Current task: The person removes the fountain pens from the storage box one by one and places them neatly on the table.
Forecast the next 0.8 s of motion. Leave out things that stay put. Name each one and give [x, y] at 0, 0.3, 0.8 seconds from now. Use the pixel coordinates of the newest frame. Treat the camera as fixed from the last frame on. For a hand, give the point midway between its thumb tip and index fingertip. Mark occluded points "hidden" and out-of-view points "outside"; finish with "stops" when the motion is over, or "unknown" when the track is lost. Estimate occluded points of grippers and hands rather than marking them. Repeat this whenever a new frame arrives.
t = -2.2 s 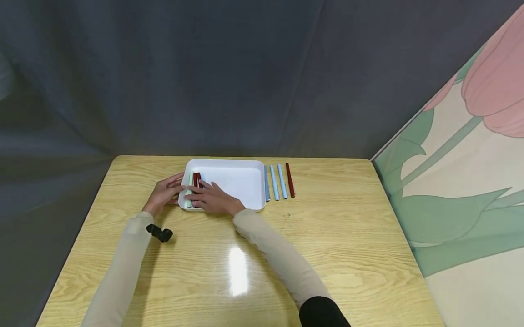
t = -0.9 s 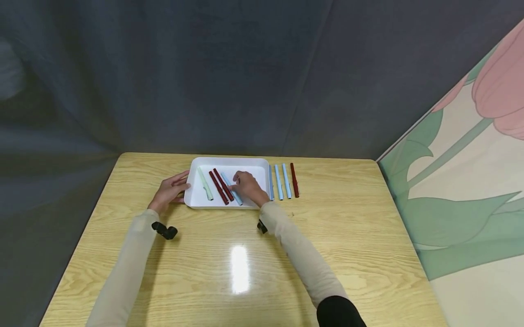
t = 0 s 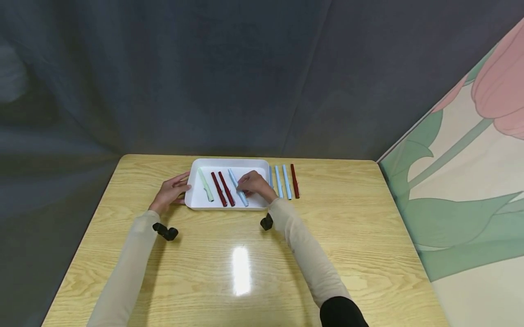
light blue fountain pen: [238, 188] [241, 182] [250, 171]
right hand: [243, 188] [245, 181] [255, 168]

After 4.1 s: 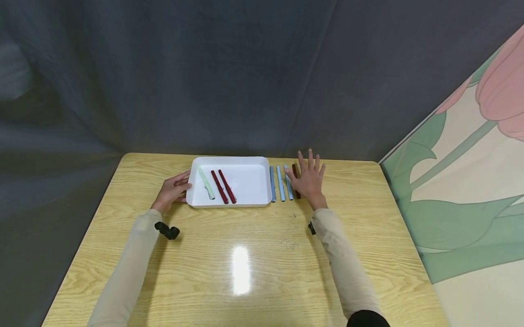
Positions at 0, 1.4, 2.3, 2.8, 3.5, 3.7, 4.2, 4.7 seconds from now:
dark red fountain pen: [227, 186] [227, 186] [227, 186] [227, 184] [235, 175] [240, 176] [246, 174] [255, 168]
right hand: [299, 161] [257, 167] [235, 180] [232, 186] [242, 177] [246, 175] [251, 175] [260, 167]

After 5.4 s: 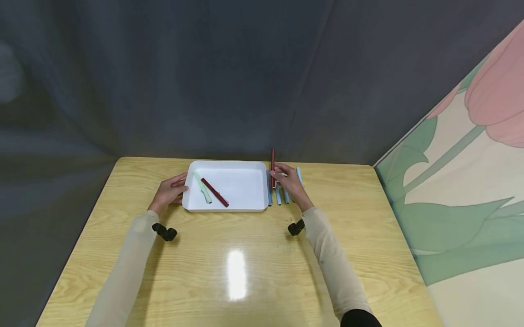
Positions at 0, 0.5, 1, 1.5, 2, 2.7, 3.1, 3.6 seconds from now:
dark red fountain pen: [273, 169] [287, 170] [302, 171] [310, 183] [308, 184] [309, 184] [308, 181] hidden
right hand: [278, 168] [293, 168] [307, 170] [316, 180] [314, 182] [317, 182] [313, 167] [295, 168]

